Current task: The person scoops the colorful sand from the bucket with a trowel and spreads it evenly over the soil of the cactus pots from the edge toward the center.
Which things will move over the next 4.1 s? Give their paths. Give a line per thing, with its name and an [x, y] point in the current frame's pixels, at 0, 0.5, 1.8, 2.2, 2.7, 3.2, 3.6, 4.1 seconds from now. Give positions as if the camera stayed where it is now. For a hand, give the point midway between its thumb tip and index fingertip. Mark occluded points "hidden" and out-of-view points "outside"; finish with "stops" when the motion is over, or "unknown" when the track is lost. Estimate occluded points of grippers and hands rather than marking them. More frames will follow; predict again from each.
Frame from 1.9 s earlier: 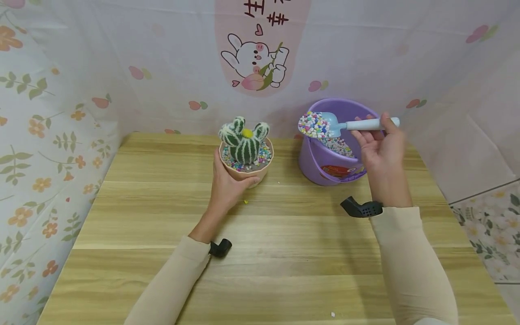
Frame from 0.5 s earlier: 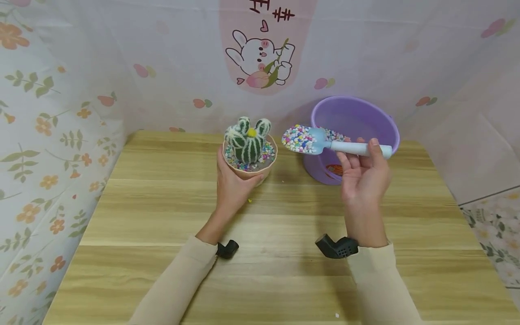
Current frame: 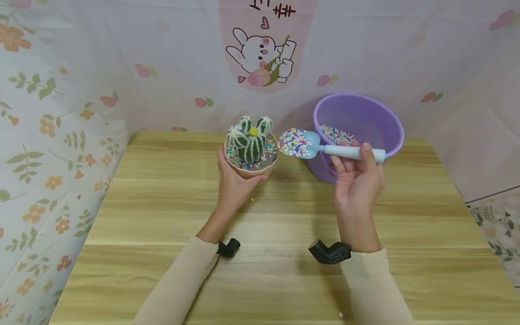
light blue trowel: [325, 149] [312, 150] [306, 148] [309, 147] stops
right hand: [368, 142] [352, 142] [342, 139] [345, 137] stops

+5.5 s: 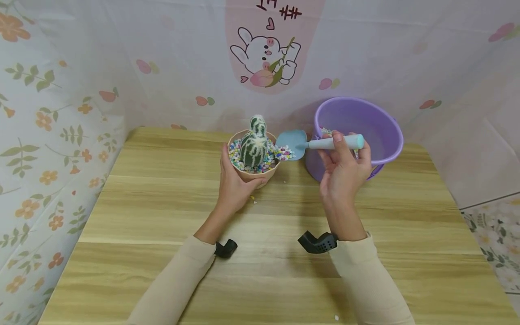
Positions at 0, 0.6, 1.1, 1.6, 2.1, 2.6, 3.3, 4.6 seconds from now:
light blue trowel: [312, 144] [310, 144] [309, 143] [309, 142] [304, 141] [306, 130] [361, 109] [360, 110]
right hand: [346, 132] [343, 131] [341, 131] [341, 130] [328, 129] [337, 114] [403, 84] [383, 86]

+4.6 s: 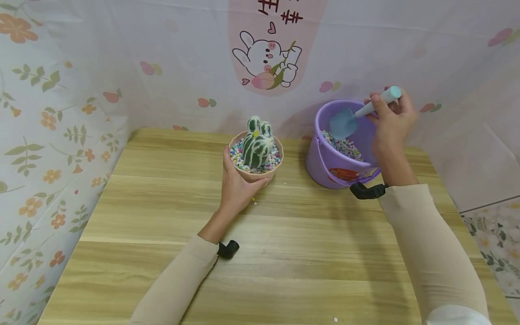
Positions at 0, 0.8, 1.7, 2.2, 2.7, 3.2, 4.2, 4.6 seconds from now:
light blue trowel: [360, 113] [347, 118] [355, 132] [358, 131] [362, 127] [375, 122] [368, 123] [358, 129]
right hand: [383, 90] [357, 100] [377, 101] [386, 106] [398, 105] [420, 104] [414, 114] [404, 118]

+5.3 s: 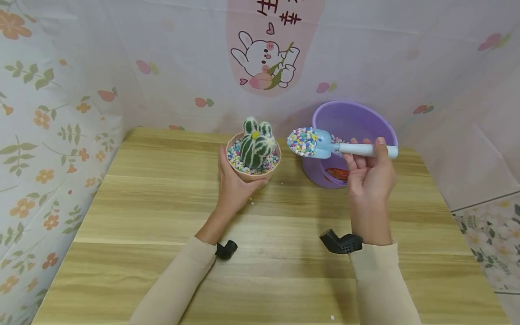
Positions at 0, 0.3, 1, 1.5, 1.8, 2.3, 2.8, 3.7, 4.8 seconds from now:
light blue trowel: [339, 148] [328, 155] [319, 156] [313, 155] [312, 155] [314, 152] [314, 148] [313, 149] [310, 146]
right hand: [383, 138] [370, 145] [356, 144] [348, 142] [346, 141] [348, 137] [348, 132] [347, 132] [340, 129]

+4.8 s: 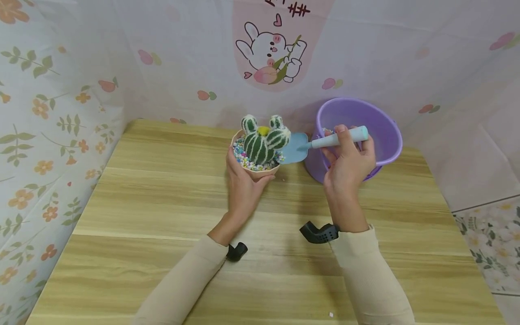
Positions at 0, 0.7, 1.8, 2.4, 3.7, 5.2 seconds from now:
light blue trowel: [315, 144] [315, 139] [337, 122] [369, 108] [375, 122] [373, 126]
potted cactus: [258, 151] [258, 150] [261, 148] [261, 145] stops
left hand: [255, 160] [254, 160] [257, 157] [260, 155] [261, 147] [244, 146]
right hand: [347, 127] [345, 119] [375, 99] [414, 84] [401, 96] [426, 93]

